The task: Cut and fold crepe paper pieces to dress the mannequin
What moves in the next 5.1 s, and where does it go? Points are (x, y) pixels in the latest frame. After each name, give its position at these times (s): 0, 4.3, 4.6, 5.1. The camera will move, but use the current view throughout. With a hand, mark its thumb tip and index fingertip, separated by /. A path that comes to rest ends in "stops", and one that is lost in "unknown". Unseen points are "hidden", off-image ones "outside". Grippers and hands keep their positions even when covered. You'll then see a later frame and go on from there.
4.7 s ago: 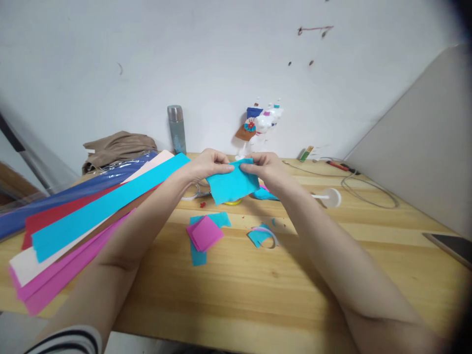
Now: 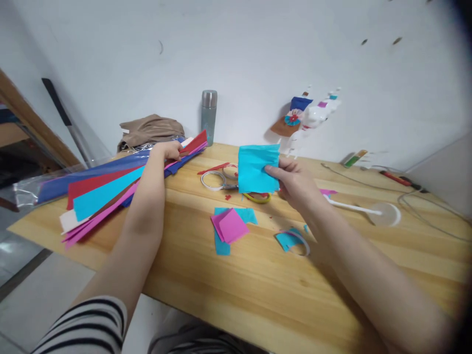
turquoise crepe paper rectangle: (258, 169) (183, 206) stops
scissors with red and yellow handles: (251, 195) (242, 165) (246, 161) (235, 168)
white tape roll: (213, 180) (199, 144) (201, 155) (206, 175)
left hand: (181, 163)/(178, 159) (199, 147)/(201, 151) (201, 149)/(203, 153) (208, 163)/(214, 168)
right hand: (258, 167)/(260, 169) (252, 176)/(233, 164) (256, 169)/(239, 158) (247, 175)/(231, 166)

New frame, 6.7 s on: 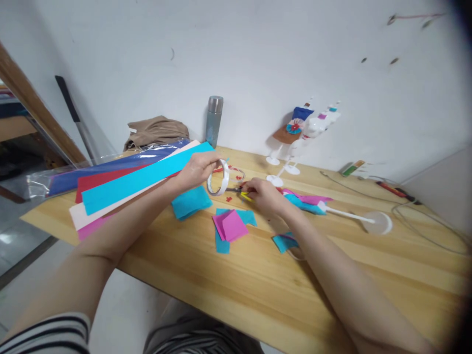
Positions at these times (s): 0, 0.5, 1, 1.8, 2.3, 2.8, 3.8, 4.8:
white tape roll: (218, 177) (231, 169) (250, 176) (254, 178) (263, 172) (265, 170) (268, 168) (260, 177)
left hand: (216, 162)/(221, 168) (217, 159)/(222, 161) (247, 175)/(246, 159) (231, 161)/(226, 166) (239, 176)/(239, 180) (243, 182)/(232, 187) (247, 179)/(237, 176) (241, 156)/(237, 162)
right hand: (249, 195)/(244, 195) (245, 183)/(236, 178) (268, 167)/(269, 178) (267, 166)/(272, 176) (275, 157)/(276, 171) (279, 155)/(284, 168) (284, 155)/(291, 166) (269, 163)/(272, 175)

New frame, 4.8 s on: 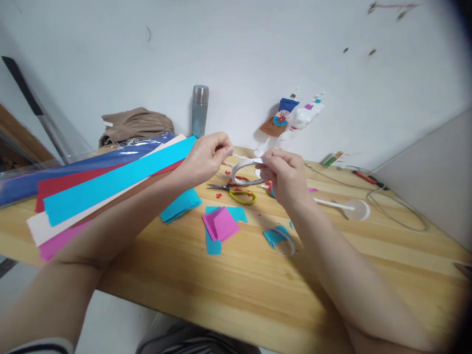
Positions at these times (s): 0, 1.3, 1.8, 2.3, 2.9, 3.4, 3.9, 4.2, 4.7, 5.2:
white tape roll: (250, 172) (246, 171) (244, 172) (247, 170) (257, 164) (265, 162) (263, 161) (262, 164) (264, 165) (282, 154)
left hand: (229, 150)/(226, 157) (239, 166)/(235, 136) (236, 163)/(238, 139) (222, 160)/(227, 136) (222, 162)/(231, 140) (225, 157)/(236, 132) (223, 161)/(236, 138) (226, 163)/(238, 141) (234, 164)/(252, 151) (239, 187)/(258, 172)

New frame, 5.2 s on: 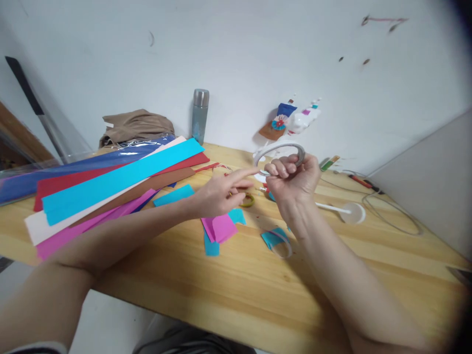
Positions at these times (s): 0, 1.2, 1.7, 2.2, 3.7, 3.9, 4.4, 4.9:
white tape roll: (280, 158) (215, 182) (214, 189) (212, 198) stops
pink crepe paper square: (219, 228) (216, 230) (229, 210) (231, 211) (222, 217) (222, 219) (226, 212) (226, 212)
left hand: (237, 189)/(256, 175) (208, 191)/(214, 195) unknown
right hand: (293, 150)/(299, 165) (223, 225)/(229, 223) (235, 207)/(242, 207) (235, 208)/(242, 210) (222, 220)/(235, 227) (222, 222)/(236, 228) (228, 210)/(237, 217) (233, 204)/(241, 214)

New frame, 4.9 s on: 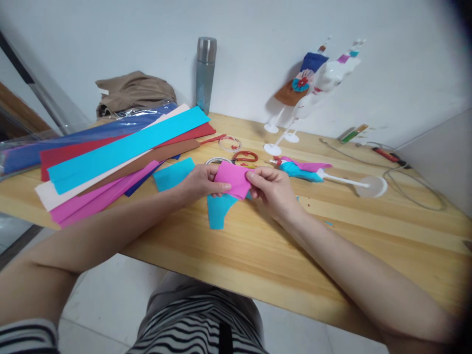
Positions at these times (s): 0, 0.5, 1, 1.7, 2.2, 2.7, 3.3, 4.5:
left hand: (235, 188)/(231, 186) (234, 179)/(232, 181) (233, 177)/(238, 169) (234, 177)/(236, 174) (235, 182)/(236, 182) (237, 189)/(239, 188) (234, 192)/(239, 185) (240, 194)/(227, 194)
right hand: (241, 172)/(249, 184) (246, 173)/(248, 172) (252, 173)/(252, 169) (248, 182)/(247, 166) (247, 173)/(251, 178) (246, 173)/(253, 172) (243, 177)/(255, 179) (234, 189)/(237, 183)

